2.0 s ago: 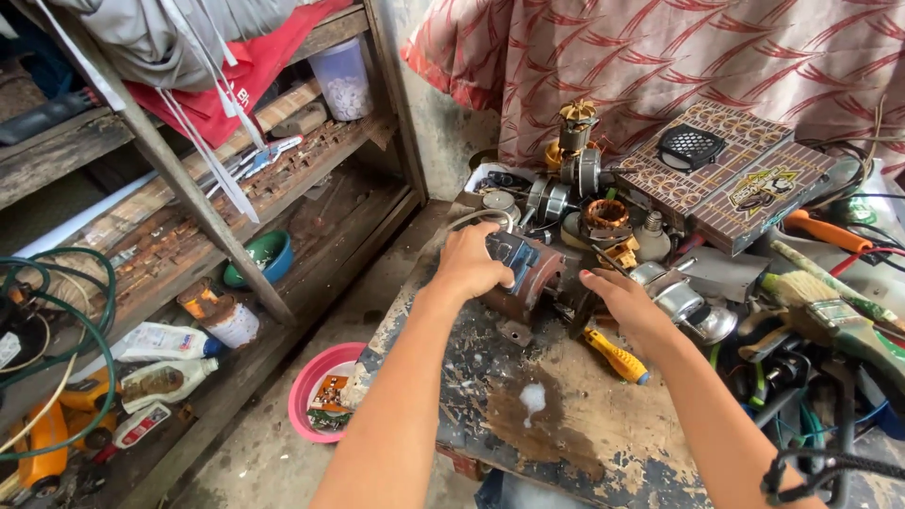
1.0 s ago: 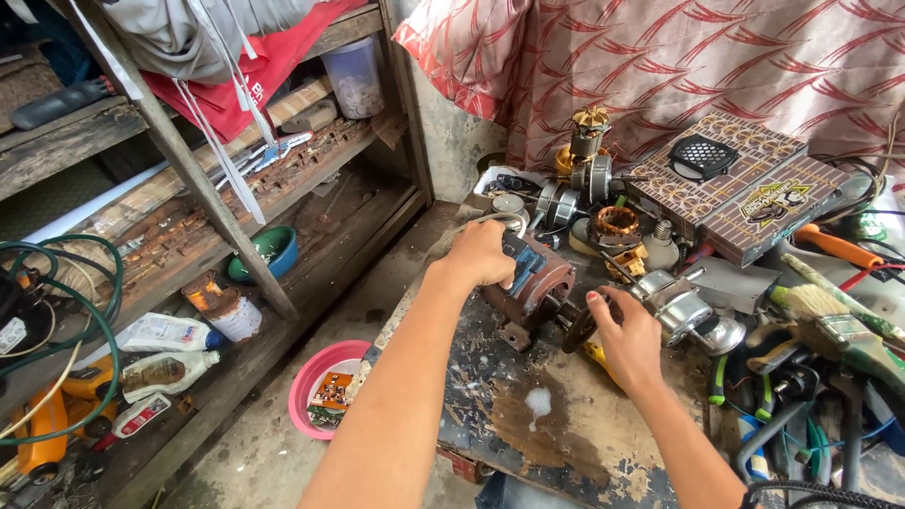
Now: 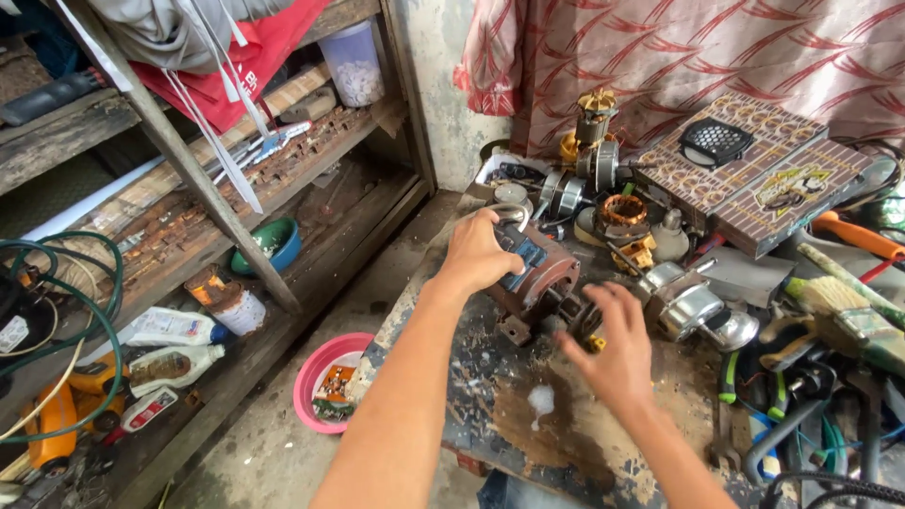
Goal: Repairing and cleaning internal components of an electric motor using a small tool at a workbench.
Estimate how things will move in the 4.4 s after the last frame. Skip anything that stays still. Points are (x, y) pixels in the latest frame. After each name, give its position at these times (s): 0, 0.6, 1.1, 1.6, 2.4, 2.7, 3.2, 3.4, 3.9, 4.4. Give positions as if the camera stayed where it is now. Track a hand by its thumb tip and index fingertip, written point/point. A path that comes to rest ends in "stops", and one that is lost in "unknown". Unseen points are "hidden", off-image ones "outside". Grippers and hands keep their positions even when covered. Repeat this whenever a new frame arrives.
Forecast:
left hand: (522, 272)/(495, 225) (506, 269)/(493, 218) (512, 271)/(492, 223) (506, 275)/(486, 223) (504, 266)/(486, 222) stops
right hand: (557, 332)/(587, 287) (540, 344)/(563, 297) (541, 338)/(575, 297) (550, 313)/(587, 294) (550, 327)/(587, 294) (551, 323)/(589, 294) (544, 344)/(571, 303) (562, 309)/(596, 298) (541, 341)/(571, 302) (543, 338)/(577, 302)

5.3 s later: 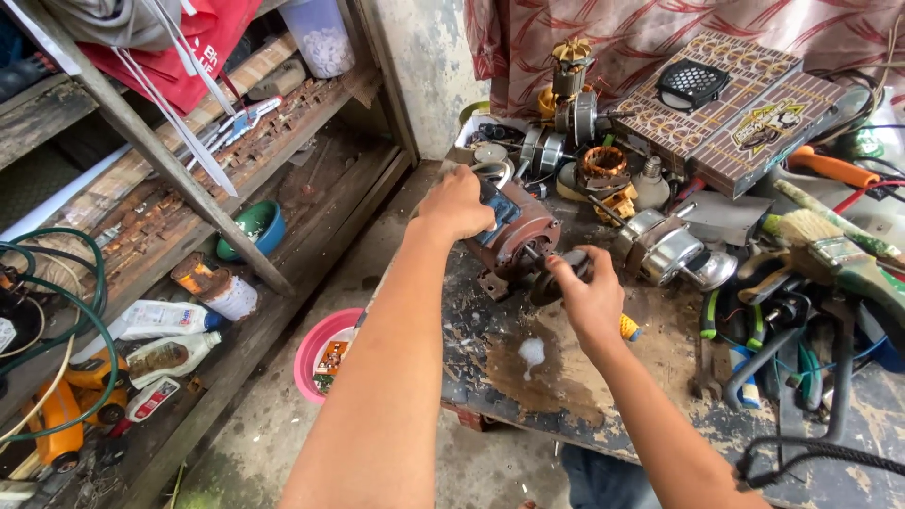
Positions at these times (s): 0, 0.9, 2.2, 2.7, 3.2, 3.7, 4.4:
right hand: (540, 260)/(570, 251) (537, 268)/(573, 247) (533, 281)/(566, 248) (531, 284)/(566, 247) (527, 294)/(553, 252) (528, 293)/(552, 253) (532, 285)/(565, 249)

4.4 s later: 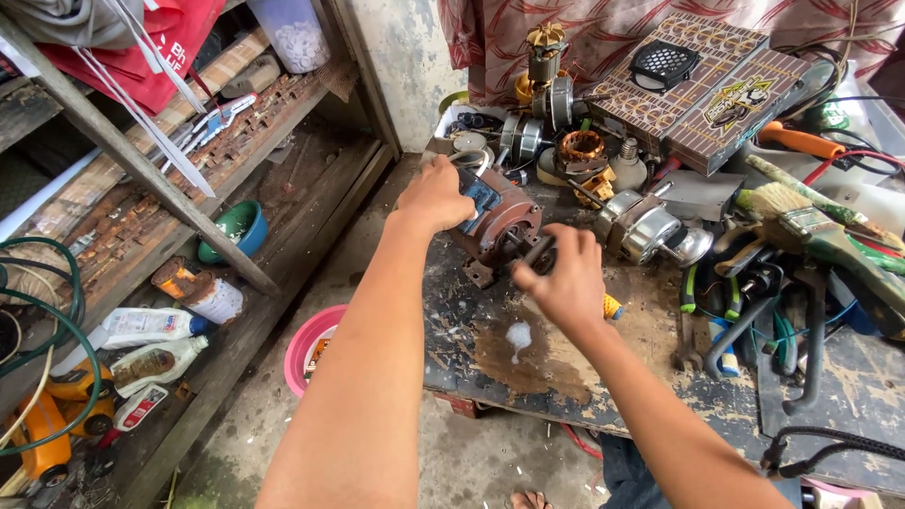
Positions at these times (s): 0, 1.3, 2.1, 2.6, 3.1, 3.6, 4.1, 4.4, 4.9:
dark round grinding wheel: (537, 256) (538, 255) (527, 273) (534, 265) (537, 260) (539, 262) (537, 262) (537, 253) (532, 253)
right hand: (515, 268)/(547, 231) (512, 266)/(548, 230) (520, 218)/(533, 204) (535, 210)/(541, 206) (564, 226)/(556, 253) (565, 227)/(573, 255) (553, 228)/(555, 232) (524, 248)/(534, 233) (524, 254)/(532, 241)

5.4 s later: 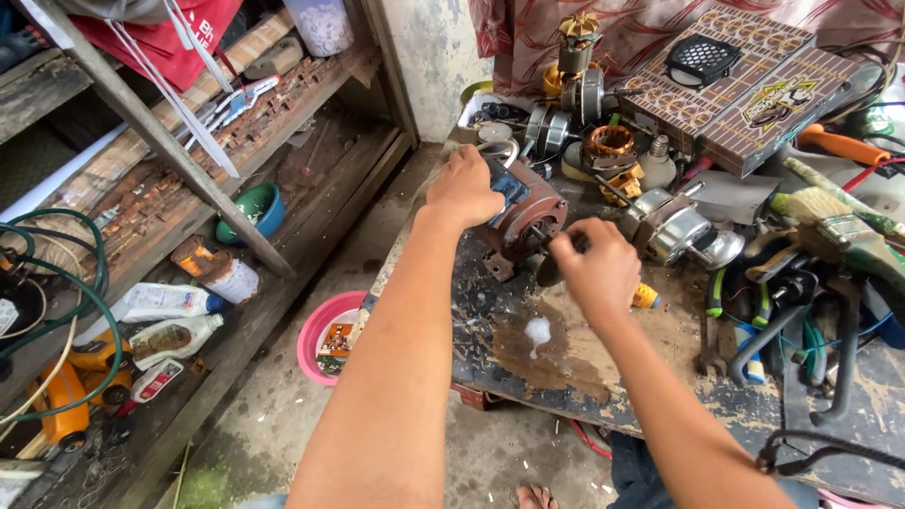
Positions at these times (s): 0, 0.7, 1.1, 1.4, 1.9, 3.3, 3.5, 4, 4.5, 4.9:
right hand: (556, 239)/(565, 238) (538, 258)/(557, 243) (561, 234)/(574, 241) (552, 247)/(573, 245) (554, 237)/(569, 241) (541, 253)/(563, 243) (569, 230)/(576, 239) (568, 228)/(573, 242) (571, 227)/(576, 242) (538, 265)/(555, 252)

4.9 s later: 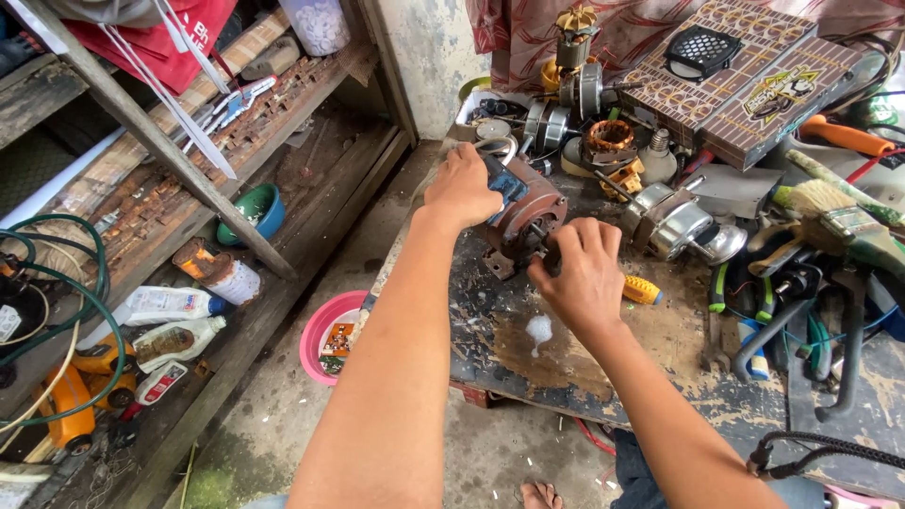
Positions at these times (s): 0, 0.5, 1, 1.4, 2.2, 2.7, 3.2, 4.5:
dark round grinding wheel: (553, 256) (562, 247) hidden hidden (528, 242) (552, 261) stops
yellow-handled screwdriver: (636, 288) (636, 288) (636, 288) (636, 288) (636, 288) (608, 281) (629, 260) (564, 258)
right hand: (538, 262)/(556, 248) (542, 249)/(562, 240) (516, 231)/(534, 234) (520, 239)/(527, 241) (523, 230)/(528, 234) (628, 303)/(637, 278) (661, 263)/(666, 268) (588, 262)/(593, 259)

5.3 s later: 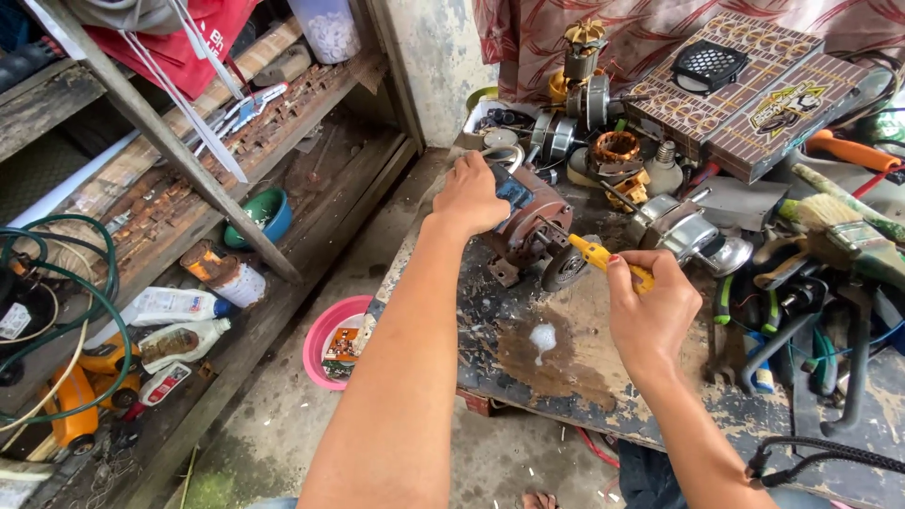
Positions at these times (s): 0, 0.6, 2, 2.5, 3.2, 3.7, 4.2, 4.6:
yellow-handled screwdriver: (600, 257) (607, 264) (566, 253) (569, 257) (593, 261) (579, 262) stops
right hand: (616, 261)/(621, 257) (627, 271)/(634, 266) (572, 247)/(572, 245) (566, 254)/(568, 251) (600, 261)/(599, 252) (586, 261)/(585, 256) (575, 257)/(578, 254) (577, 259)/(577, 256)

